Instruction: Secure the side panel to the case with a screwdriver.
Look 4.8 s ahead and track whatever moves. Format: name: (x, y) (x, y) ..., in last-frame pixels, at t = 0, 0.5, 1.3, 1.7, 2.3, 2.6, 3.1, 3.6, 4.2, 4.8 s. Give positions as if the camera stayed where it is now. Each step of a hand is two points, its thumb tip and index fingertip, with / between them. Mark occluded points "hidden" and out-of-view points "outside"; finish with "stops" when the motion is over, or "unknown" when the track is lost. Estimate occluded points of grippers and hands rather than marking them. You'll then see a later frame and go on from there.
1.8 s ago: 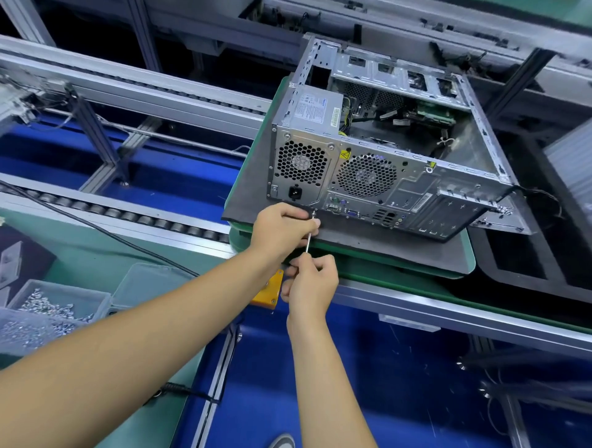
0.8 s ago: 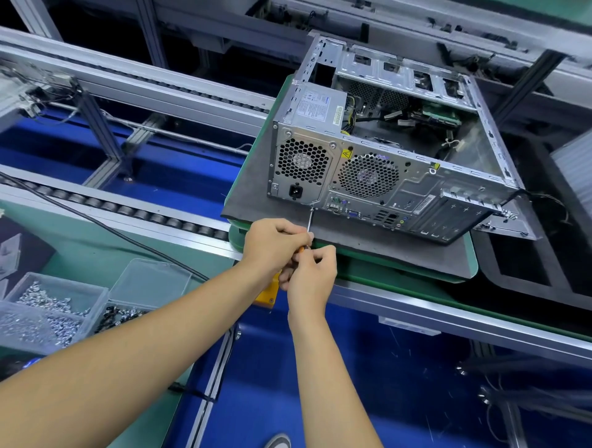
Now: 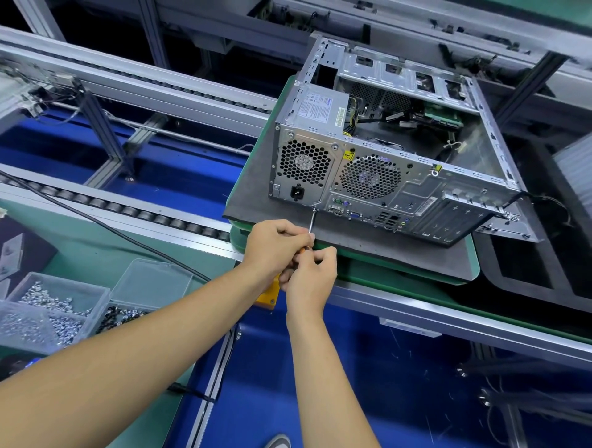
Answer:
orange and black screwdriver: (310, 231) (310, 231) (309, 230) (308, 240) (303, 246) (297, 247) (302, 246) (301, 244) (304, 241) (310, 246)
left hand: (312, 236)/(310, 240) (312, 235)/(310, 238) (313, 234)/(310, 238) (301, 229)/(299, 232) (297, 262)/(301, 285) (299, 266)/(284, 264) (305, 258)/(290, 257) (306, 248)/(293, 254) (301, 244)/(296, 260) (323, 239)/(309, 251)
right hand: (305, 259)/(306, 263) (305, 255)/(305, 262) (304, 250)/(306, 259) (308, 253)/(300, 258) (311, 244)/(319, 245) (359, 143)/(376, 114) (349, 155)/(354, 151) (349, 155)/(354, 151) (352, 170)/(339, 107) (350, 164)/(336, 103)

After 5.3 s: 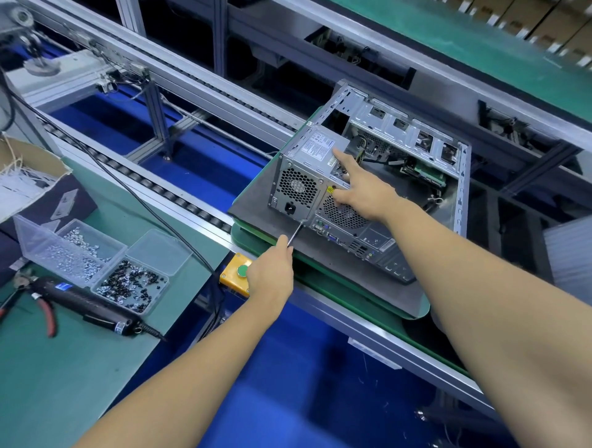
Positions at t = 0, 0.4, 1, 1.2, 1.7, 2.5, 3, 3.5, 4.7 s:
orange and black screwdriver: (290, 242) (292, 245) (294, 240) (290, 238) (292, 245) (286, 255) (284, 246) (286, 246) (288, 254)
left hand: (287, 249)/(279, 253) (285, 246)/(286, 254) (298, 242)/(288, 253) (291, 247)/(279, 251) (291, 249)/(286, 247) (293, 253)/(293, 262) (278, 250)/(275, 257) (283, 246)/(281, 257) (288, 249)/(285, 259)

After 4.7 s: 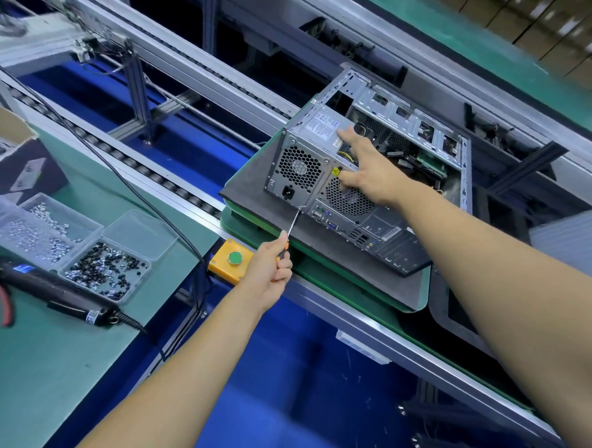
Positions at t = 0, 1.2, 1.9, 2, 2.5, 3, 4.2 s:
orange and black screwdriver: (286, 240) (279, 246) (287, 233) (280, 231) (288, 236) (283, 236) (431, 127)
left hand: (286, 235)/(282, 246) (284, 235)/(282, 243) (289, 233)/(279, 243) (281, 233)/(270, 236) (294, 231)/(280, 245) (288, 233)/(280, 235) (447, 103)/(433, 114)
right hand: (339, 182)/(338, 131) (340, 182)/(340, 132) (340, 182)/(342, 132) (337, 182)/(339, 133) (337, 185)/(338, 133) (337, 183)/(340, 131) (427, 143)/(418, 141)

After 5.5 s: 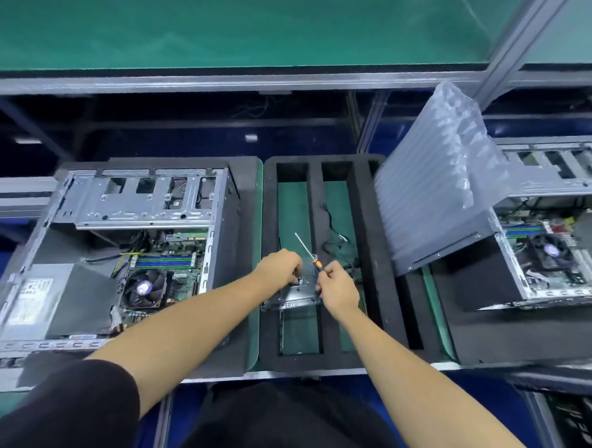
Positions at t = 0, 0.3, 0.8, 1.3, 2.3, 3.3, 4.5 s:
orange and black screwdriver: (315, 261) (316, 264) (315, 265) (315, 265) (301, 246) (310, 256) (309, 258)
left hand: (291, 281)/(296, 275) (296, 283)/(296, 277) (295, 282)/(297, 276) (296, 281)/(295, 280) (297, 261)/(298, 264) (281, 293)/(280, 293) (270, 283)/(268, 279)
right hand: (323, 276)/(322, 280) (324, 277)/(322, 281) (323, 277)/(321, 281) (324, 278)/(321, 281) (301, 260)/(313, 265) (315, 267)/(319, 275) (315, 270)/(317, 278)

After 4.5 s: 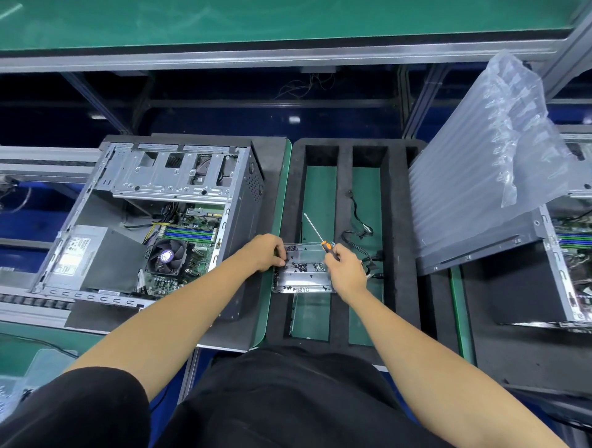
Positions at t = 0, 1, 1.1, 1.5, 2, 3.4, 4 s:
left hand: (284, 265)/(283, 261) (282, 267)/(283, 271) (284, 266)/(284, 267) (287, 268)/(284, 268) (286, 266)/(279, 264) (317, 273)/(317, 267) (317, 258)/(313, 258)

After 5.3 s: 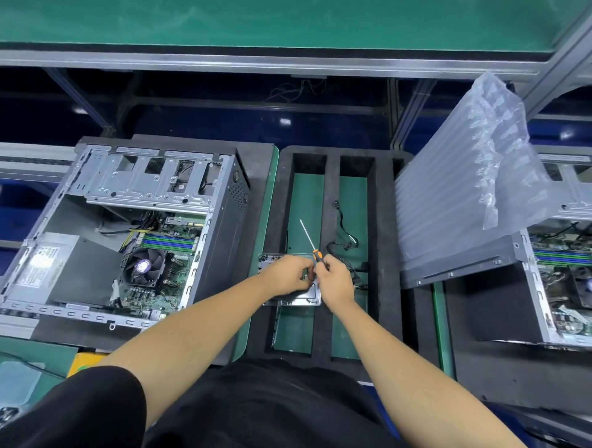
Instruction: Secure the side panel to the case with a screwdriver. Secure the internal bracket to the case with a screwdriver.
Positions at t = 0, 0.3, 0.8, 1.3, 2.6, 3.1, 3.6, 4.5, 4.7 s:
orange and black screwdriver: (317, 254) (318, 255) (295, 227) (197, 188) (136, 194) (139, 193) (149, 172) (177, 171) (173, 171)
left hand: (307, 283)/(307, 280) (309, 284)/(309, 279) (291, 236)/(286, 240) (166, 188)/(179, 197) (131, 206)/(135, 210) (137, 211)/(142, 201) (134, 212)/(149, 234) (179, 218)/(157, 231) (181, 219)/(157, 231)
right hand: (320, 266)/(322, 277) (321, 267)/(324, 277) (309, 243)/(310, 237) (222, 203)/(218, 195) (149, 191)/(144, 192) (151, 190)/(147, 189) (168, 168)/(151, 167) (190, 169)/(183, 168) (186, 168)/(180, 167)

